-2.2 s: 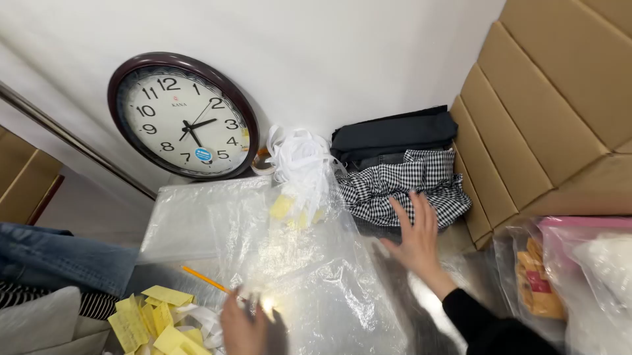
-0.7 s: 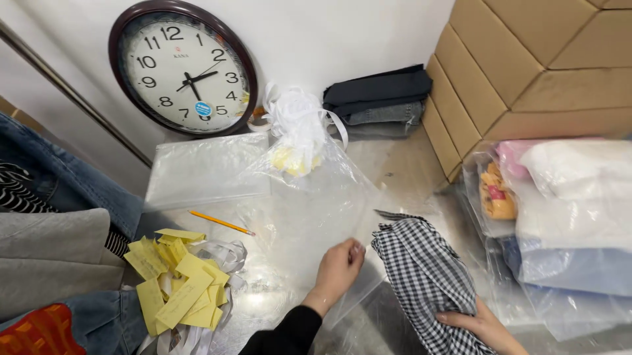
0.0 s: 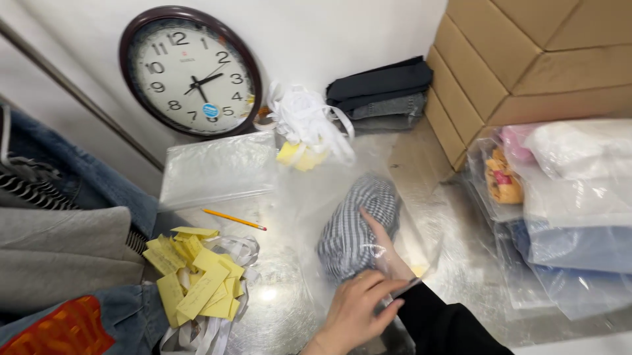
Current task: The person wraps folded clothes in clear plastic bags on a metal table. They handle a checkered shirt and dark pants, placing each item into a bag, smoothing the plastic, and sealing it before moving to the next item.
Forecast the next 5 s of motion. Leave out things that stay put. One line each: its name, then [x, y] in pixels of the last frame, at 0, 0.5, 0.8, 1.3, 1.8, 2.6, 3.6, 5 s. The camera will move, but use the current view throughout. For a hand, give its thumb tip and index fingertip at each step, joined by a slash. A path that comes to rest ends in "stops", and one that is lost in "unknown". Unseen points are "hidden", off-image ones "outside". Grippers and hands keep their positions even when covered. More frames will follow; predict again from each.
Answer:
black-and-white checkered shirt: [357, 229] [342, 216] [330, 175] [321, 178] [321, 178] [321, 178] [321, 178] [369, 199]
clear plastic bag: [360, 227] [345, 218] [341, 217] [330, 226] [344, 233] [341, 234] [340, 234] [399, 188]
left hand: [398, 300]/[401, 281] [307, 284]/[292, 259] [316, 300]/[310, 273] [300, 312]/[298, 280] [301, 315]/[294, 297] [295, 330]/[293, 324] [277, 268]/[301, 237] [286, 158]/[298, 152]
right hand: [363, 210]/[352, 207] [347, 197]/[336, 202] [324, 160]/[316, 164] [342, 195]/[365, 183] [434, 274]/[414, 278] [354, 299]/[348, 297] [406, 233]/[392, 213] [434, 142]/[422, 130]

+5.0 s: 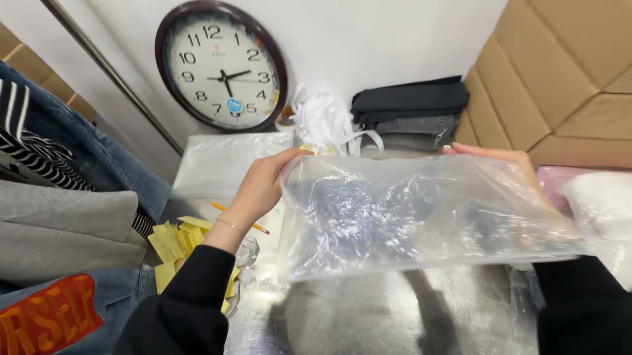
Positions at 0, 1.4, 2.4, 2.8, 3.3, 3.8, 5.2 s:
black-and-white checkered shirt: [380, 217] [367, 292] [360, 268] [361, 265] [362, 275] [362, 236] [350, 280]
clear plastic bag: [415, 212] [370, 297] [360, 281] [360, 278] [363, 282] [359, 248] [350, 297]
left hand: [299, 161]/[312, 156] [298, 285]/[295, 307] [357, 282]/[348, 249] [359, 283]/[348, 251] [295, 259]/[269, 242] [294, 221]/[289, 208] [310, 303]/[299, 285]
right hand: [462, 168]/[450, 152] [446, 309]/[440, 323] [367, 283]/[376, 252] [368, 285]/[377, 254] [429, 252]/[440, 240] [445, 217]/[440, 210] [410, 289]/[425, 272]

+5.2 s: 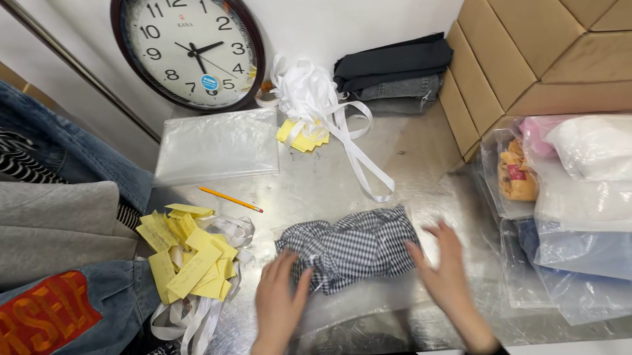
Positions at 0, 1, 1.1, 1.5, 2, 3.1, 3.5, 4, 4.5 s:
black-and-white checkered shirt: [348, 250] [348, 250] [346, 247] [339, 252] [438, 244] [595, 113] stops
clear plastic bag: [351, 266] [351, 266] [351, 266] [342, 270] [439, 249] [591, 129] stops
left hand: [311, 274]/[298, 258] [281, 275]/[259, 265] [278, 272]/[259, 265] [287, 266]/[283, 273] [369, 238]/[362, 230] [458, 181]/[453, 171] [289, 242]/[288, 233] [230, 215]/[233, 212] [235, 211]/[236, 210]
right hand: [407, 249]/[420, 232] [418, 242]/[431, 233] [418, 240]/[421, 236] [409, 256]/[411, 259] [553, 274]/[558, 274] outside [351, 181]/[346, 185] [273, 163]/[278, 175] [266, 159]/[271, 164]

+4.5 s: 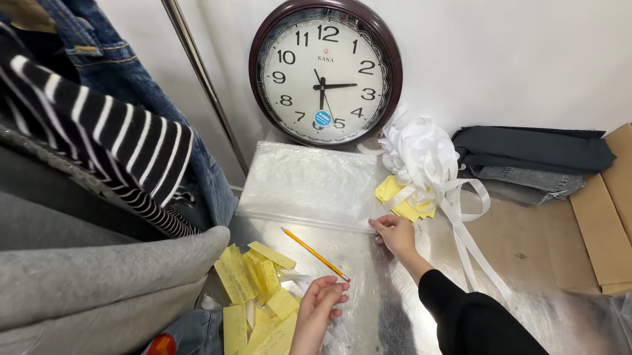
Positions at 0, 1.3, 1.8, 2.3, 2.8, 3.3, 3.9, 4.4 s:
clear plastic bag: [310, 187] outside [468, 353] [442, 299] [426, 305] [422, 299] [413, 296] [442, 304]
left hand: [339, 287]/[337, 282] outside/[371, 337] [379, 309]/[370, 308] [357, 211]/[348, 202] [363, 222]/[358, 207] outside outside outside

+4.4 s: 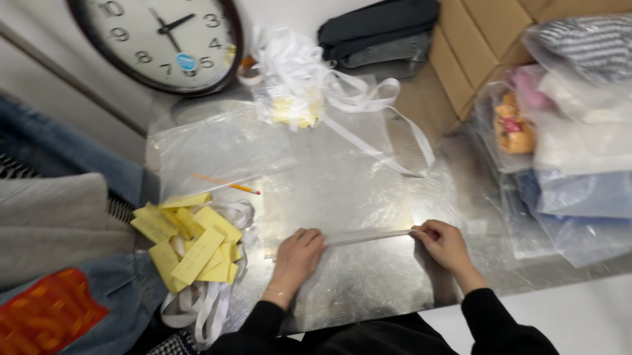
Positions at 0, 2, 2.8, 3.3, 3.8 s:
folded dark pants: [377, 26] outside [410, 238] [389, 250] [354, 173]
clear plastic bag: [336, 173] [343, 127] [329, 179] [360, 177] [341, 165]
right hand: [413, 233]/[416, 233] [411, 2]/outside [431, 233]/[419, 228] [393, 236]/[386, 235] [372, 150]/[360, 156]

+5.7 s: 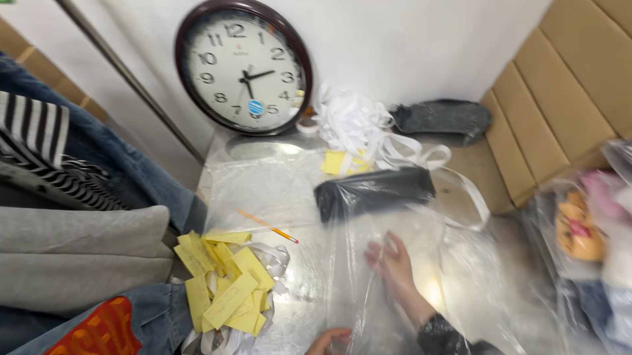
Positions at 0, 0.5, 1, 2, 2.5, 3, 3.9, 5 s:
folded dark pants: [375, 192] [375, 192] [375, 192] [375, 192] [375, 192] [375, 192] [397, 313] [392, 290]
clear plastic bag: [385, 261] [396, 278] [394, 288] [384, 293] [385, 289] [381, 285] [395, 326] [395, 312]
left hand: outside/[349, 328] outside outside outside [298, 318]/[300, 296] [312, 307]/[332, 288] [315, 337]/[301, 311] [378, 303]/[361, 269]
right hand: [377, 252]/[388, 232] outside outside outside [470, 330]/[477, 295] [448, 328]/[428, 307] [487, 346]/[493, 341] [388, 301]/[398, 266]

